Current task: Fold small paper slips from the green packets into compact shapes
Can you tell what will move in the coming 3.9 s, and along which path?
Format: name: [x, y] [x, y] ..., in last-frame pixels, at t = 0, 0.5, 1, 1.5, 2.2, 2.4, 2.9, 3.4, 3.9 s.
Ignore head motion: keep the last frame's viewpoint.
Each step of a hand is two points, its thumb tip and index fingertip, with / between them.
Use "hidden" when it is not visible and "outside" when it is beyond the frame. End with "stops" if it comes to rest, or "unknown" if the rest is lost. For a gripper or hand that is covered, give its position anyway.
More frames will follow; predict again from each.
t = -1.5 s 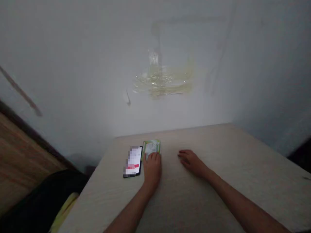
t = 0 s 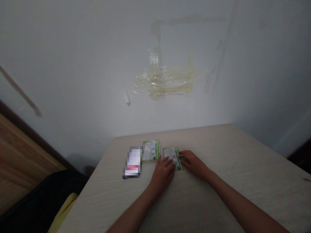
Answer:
left hand: [173, 170]/[177, 166] [174, 171]/[177, 165] [173, 173]/[175, 164] [171, 167]/[173, 163] [170, 162]/[173, 158] [171, 164]/[173, 163] [171, 166]/[174, 162] [173, 169]/[175, 163] [173, 169]/[175, 163]
right hand: [182, 161]/[178, 158] [182, 164]/[176, 158] [182, 174]/[177, 159] [182, 169]/[179, 165] [182, 159]/[181, 158] [183, 159]/[180, 153] [180, 162]/[177, 161] [182, 160]/[179, 157] [180, 162]/[177, 160]

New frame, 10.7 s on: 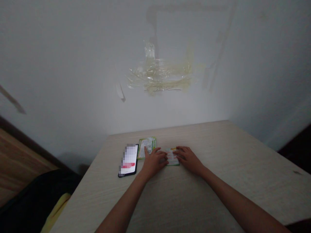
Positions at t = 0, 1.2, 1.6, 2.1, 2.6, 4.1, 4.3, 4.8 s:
left hand: [168, 163]/[168, 160] [167, 161]/[169, 158] [166, 162]/[169, 157] [167, 161]/[170, 157] [167, 161]/[170, 157] [168, 162]/[171, 157] stops
right hand: [177, 157]/[173, 152] [177, 157]/[174, 153] [179, 155]/[176, 152] [179, 156]/[177, 155] [179, 154]/[177, 153] [177, 150]/[177, 151] [178, 152]/[177, 152] [178, 155]/[178, 156]

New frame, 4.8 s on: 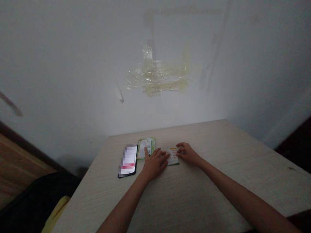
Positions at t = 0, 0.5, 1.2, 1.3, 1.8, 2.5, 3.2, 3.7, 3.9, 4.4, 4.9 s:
right hand: [178, 155]/[177, 155] [178, 154]/[175, 152] [180, 159]/[178, 163] [180, 161]/[179, 164] [179, 159]/[177, 159] [180, 160]/[175, 160] [182, 166]/[176, 164] [182, 167]/[177, 166] [182, 160]/[176, 161] [179, 163]/[176, 162] [178, 157]/[175, 157]

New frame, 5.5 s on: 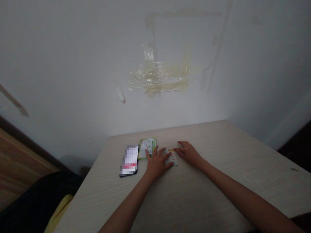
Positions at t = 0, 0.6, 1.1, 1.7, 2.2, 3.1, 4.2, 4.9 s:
right hand: [177, 151]/[174, 149] [178, 151]/[175, 150] [177, 156]/[174, 153] [178, 159]/[174, 159] [179, 163]/[176, 164] [182, 168]/[178, 170] [179, 159]/[176, 158] [177, 153]/[174, 151]

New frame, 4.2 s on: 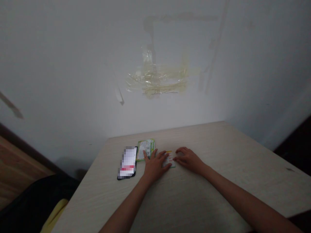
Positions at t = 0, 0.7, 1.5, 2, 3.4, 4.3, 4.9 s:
left hand: [171, 164]/[170, 154] [171, 164]/[170, 154] [171, 164]/[170, 154] [171, 164]/[170, 154] [170, 163]/[168, 154] [168, 166]/[170, 161] [167, 166]/[168, 161]
right hand: [177, 161]/[174, 160] [175, 154]/[172, 152] [175, 155]/[171, 154] [175, 160]/[174, 161] [178, 164]/[174, 161] [176, 163]/[174, 163] [173, 164]/[171, 162]

